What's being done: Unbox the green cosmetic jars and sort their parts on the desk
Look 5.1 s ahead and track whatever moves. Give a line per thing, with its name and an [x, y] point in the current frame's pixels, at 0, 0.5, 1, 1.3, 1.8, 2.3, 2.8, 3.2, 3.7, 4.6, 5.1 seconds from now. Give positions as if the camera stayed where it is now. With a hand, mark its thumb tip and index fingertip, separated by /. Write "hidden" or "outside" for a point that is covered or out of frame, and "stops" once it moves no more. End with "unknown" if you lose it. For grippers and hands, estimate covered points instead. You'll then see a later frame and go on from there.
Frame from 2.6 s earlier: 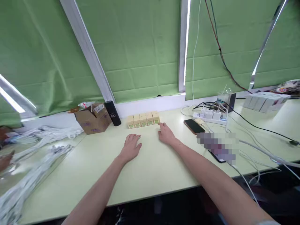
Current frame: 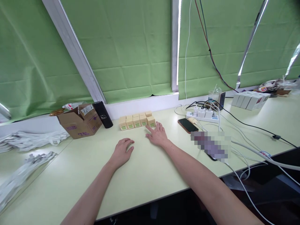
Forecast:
small yellow carton with green label: [151, 122] [150, 120] [152, 121] [151, 121] [150, 125] [142, 136] [140, 139] [140, 141] [140, 140] [138, 135] [139, 136]
left hand: [132, 147]/[134, 144] [132, 147]/[134, 143] [132, 146]/[134, 143] [132, 147]/[134, 144] [132, 147]/[134, 143] [133, 144]/[132, 133] [134, 143]/[134, 133] [128, 146]/[130, 136] [143, 145]/[134, 137] [134, 141]/[135, 136] [135, 142]/[138, 135]
right hand: [147, 134]/[147, 126] [148, 128]/[146, 124] [154, 126]/[153, 117] [145, 132]/[148, 124] [147, 136]/[146, 129] [142, 145]/[145, 128] [146, 141]/[144, 138] [153, 135]/[151, 137] [150, 139]/[148, 139] [147, 137]/[145, 131] [144, 141]/[142, 131]

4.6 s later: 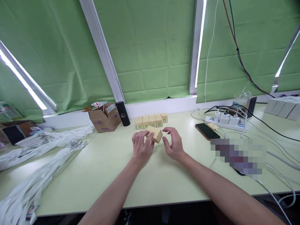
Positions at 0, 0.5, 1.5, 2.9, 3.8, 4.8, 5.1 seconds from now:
left hand: [151, 139]/[153, 134] [152, 141]/[155, 134] [154, 142]/[156, 134] [154, 143]/[155, 133] [156, 144]/[156, 132] [154, 142]/[157, 131] [153, 142]/[157, 131]
right hand: [164, 137]/[162, 131] [161, 141]/[160, 131] [161, 141]/[161, 130] [166, 135]/[167, 128] [166, 135]/[162, 133] [163, 133]/[164, 136] [166, 129]/[168, 132]

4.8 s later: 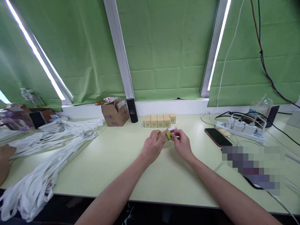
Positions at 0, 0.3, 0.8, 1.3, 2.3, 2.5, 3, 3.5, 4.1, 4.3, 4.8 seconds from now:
small yellow carton with green label: [165, 136] [164, 135] [155, 129] [156, 129] [165, 131] [167, 129] stops
green jar lid: [169, 135] [171, 133] [177, 134] [173, 139] hidden hidden hidden hidden hidden hidden hidden
clear jar body: hidden [170, 136] [175, 136] [173, 142] hidden hidden hidden hidden hidden hidden hidden
left hand: [162, 141]/[166, 130] [161, 140]/[166, 129] [155, 132]/[150, 123] [152, 130]/[151, 127] [158, 132]/[159, 129] [158, 133]/[159, 128] [164, 140]/[162, 128] [163, 139]/[162, 128] [163, 145]/[162, 129] [164, 143]/[162, 129] [158, 136]/[162, 129]
right hand: [172, 133]/[172, 136] [175, 129]/[177, 132] [179, 128]/[180, 131] [176, 134]/[175, 136] [168, 137]/[167, 133] [170, 134]/[169, 130] [169, 134]/[168, 133] [167, 136]/[167, 132] [170, 134]/[168, 132] stops

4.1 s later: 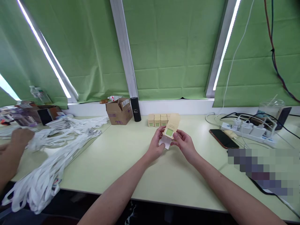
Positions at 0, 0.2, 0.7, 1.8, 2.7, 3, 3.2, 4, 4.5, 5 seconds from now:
small yellow carton with green label: [171, 129] [171, 129] [172, 129] [173, 133] [167, 132] [147, 124] [144, 128] [142, 132] stops
green jar lid: hidden hidden hidden hidden hidden [179, 136] [179, 136] [176, 138] [177, 138] [170, 136]
left hand: [167, 144]/[166, 128] [168, 142]/[166, 128] [162, 135]/[166, 128] [163, 132]/[164, 132] [156, 133]/[160, 133] [145, 126]/[140, 123] [140, 129]/[136, 127] [138, 130]/[135, 130] [139, 129]/[137, 125] [166, 137]/[167, 131]
right hand: [174, 133]/[172, 131] [174, 133]/[173, 131] [174, 133]/[173, 132] [174, 134]/[175, 130] [168, 144]/[169, 140] [167, 144]/[168, 142] [165, 145]/[167, 143] [178, 134]/[178, 133] [178, 145]/[179, 137] [169, 143]/[169, 136]

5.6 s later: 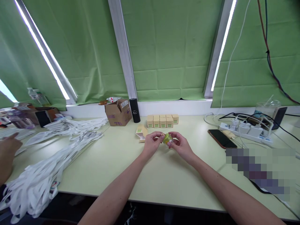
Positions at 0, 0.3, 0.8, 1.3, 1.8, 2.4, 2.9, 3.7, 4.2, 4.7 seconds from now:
green jar lid: [166, 138] [166, 139] [166, 136] [165, 135] [167, 134] [168, 136] [166, 140] [156, 133] stops
clear jar body: [169, 142] [169, 143] [169, 140] [170, 136] [167, 139] [170, 140] [169, 144] [176, 132] [187, 135] hidden
white inner jar cup: hidden hidden hidden [169, 135] [167, 139] hidden hidden [160, 133] stops
left hand: [165, 135]/[165, 138] [165, 135]/[164, 139] [164, 134]/[164, 136] [169, 141]/[163, 132] [161, 133]/[162, 131] [163, 133]/[165, 135] [165, 138]/[164, 139] [155, 130]/[155, 133] stops
right hand: [167, 143]/[169, 135] [166, 146]/[167, 138] [168, 143]/[170, 135] [173, 141]/[175, 132] [169, 140]/[169, 133] [172, 137]/[169, 138] [167, 145]/[167, 139] [177, 138]/[179, 130] [190, 138]/[188, 132] unknown

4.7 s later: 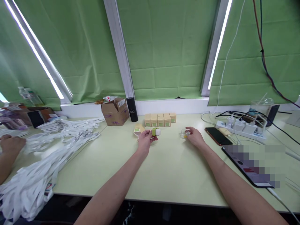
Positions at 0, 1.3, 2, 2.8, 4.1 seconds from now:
green jar lid: [154, 133] [161, 140] [167, 138] [163, 133] [163, 136]
white inner jar cup: [158, 133] [165, 140] [164, 139] [164, 138] [166, 137]
left hand: [153, 130]/[152, 132] [163, 139]/[161, 139] [164, 141]/[164, 132] [163, 132]/[162, 138] [164, 138]/[167, 134]

